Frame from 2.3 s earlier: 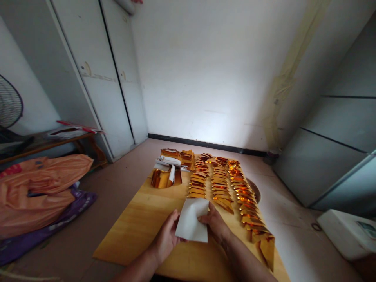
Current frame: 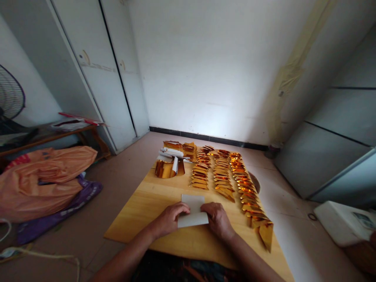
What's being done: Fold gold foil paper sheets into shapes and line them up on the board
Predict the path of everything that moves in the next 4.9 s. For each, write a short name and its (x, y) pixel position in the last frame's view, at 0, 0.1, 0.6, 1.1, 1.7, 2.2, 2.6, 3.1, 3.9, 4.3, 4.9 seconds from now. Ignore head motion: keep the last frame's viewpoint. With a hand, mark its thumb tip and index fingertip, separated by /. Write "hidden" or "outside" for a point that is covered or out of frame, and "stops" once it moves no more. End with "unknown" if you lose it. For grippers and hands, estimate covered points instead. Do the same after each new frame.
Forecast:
white-backed gold foil sheet: (193, 212) (194, 206) (196, 199) stops
left hand: (181, 222)/(191, 216) (186, 215)/(192, 213) (191, 206)/(192, 209) (185, 210)/(186, 213) (186, 210)/(186, 213) (186, 210)/(186, 213) (186, 210)/(187, 212) (186, 209)/(191, 208) (187, 197)/(188, 185) (188, 198)/(191, 193) (187, 200)/(191, 197)
right hand: (205, 214)/(201, 215) (205, 211)/(203, 212) (205, 207)/(201, 205) (209, 206)/(202, 203) (203, 187)/(203, 189) (202, 184)/(202, 186) (202, 184)/(201, 186) (209, 203)/(203, 201) (203, 199)/(201, 193) stops

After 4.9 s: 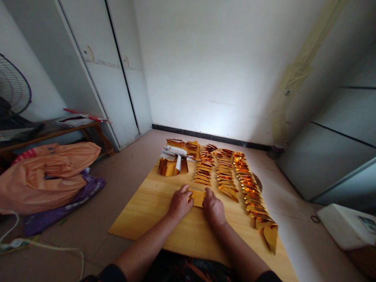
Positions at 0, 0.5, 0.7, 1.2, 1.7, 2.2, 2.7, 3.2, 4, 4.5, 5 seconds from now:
left hand: (190, 198)/(193, 196) (190, 196)/(193, 195) (191, 196)/(193, 197) (194, 201)/(193, 196) (192, 203)/(192, 195) (184, 200)/(193, 193) (191, 205)/(193, 194) (195, 198)/(194, 201) (192, 191)/(195, 185) (191, 193)/(196, 189) (192, 194)/(194, 196)
right hand: (208, 199)/(205, 192) (206, 196)/(205, 194) (207, 197)/(205, 196) (203, 201)/(205, 201) (203, 204)/(203, 202) (211, 205)/(205, 204) (203, 207)/(202, 205) (208, 200)/(206, 201) (206, 195)/(208, 196) (209, 194)/(209, 195) (209, 194)/(208, 195)

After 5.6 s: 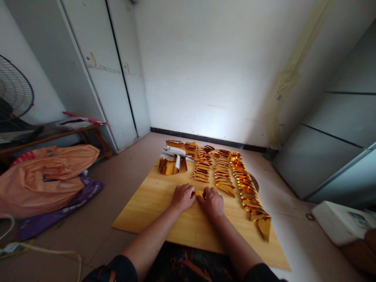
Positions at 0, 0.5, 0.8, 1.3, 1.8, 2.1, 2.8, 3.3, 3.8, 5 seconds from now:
left hand: (193, 194)/(193, 194) (192, 194)/(193, 194) (188, 194)/(194, 195) (190, 196)/(193, 192) (188, 196)/(192, 193) (188, 197)/(192, 198) (190, 193)/(191, 198) (190, 202)/(192, 200) (189, 200)/(191, 199) (189, 192)/(188, 195)
right hand: (200, 196)/(205, 195) (207, 197)/(206, 194) (212, 197)/(207, 194) (209, 195)/(206, 193) (210, 198)/(207, 196) (210, 199)/(206, 198) (207, 195)/(206, 200) (208, 202)/(204, 199) (206, 202)/(204, 200) (208, 196)/(209, 199)

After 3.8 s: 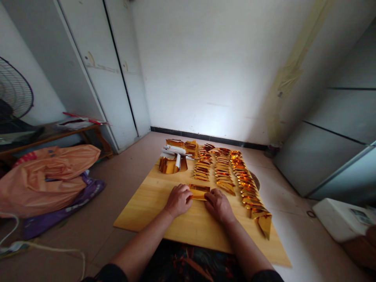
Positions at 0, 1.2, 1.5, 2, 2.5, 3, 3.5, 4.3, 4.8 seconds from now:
left hand: (190, 198)/(192, 197) (189, 191)/(189, 193) (189, 191)/(189, 192) (192, 191)/(193, 192) (192, 193)/(192, 193) (195, 194)/(192, 193) (192, 194)/(192, 193) (188, 195)/(193, 191) (190, 197)/(191, 199)
right hand: (207, 201)/(205, 199) (209, 194)/(210, 197) (208, 193)/(209, 196) (208, 193)/(208, 193) (205, 195)/(204, 196) (202, 195)/(204, 195) (207, 196)/(205, 195) (210, 197)/(206, 194) (207, 200)/(205, 202)

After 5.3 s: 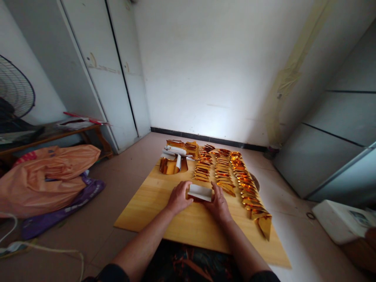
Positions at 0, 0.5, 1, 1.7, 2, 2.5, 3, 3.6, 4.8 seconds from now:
white-backed gold foil sheet: (200, 193) (200, 194) (199, 199) (199, 197) (200, 199) (200, 199) (199, 203) stops
left hand: (190, 199)/(192, 185) (188, 199)/(192, 197) (183, 201)/(193, 200) (193, 199)/(192, 198) (194, 198)/(196, 199) (191, 198)/(197, 182) (193, 198)/(197, 197) (193, 203)/(197, 200) (193, 209)/(198, 204)

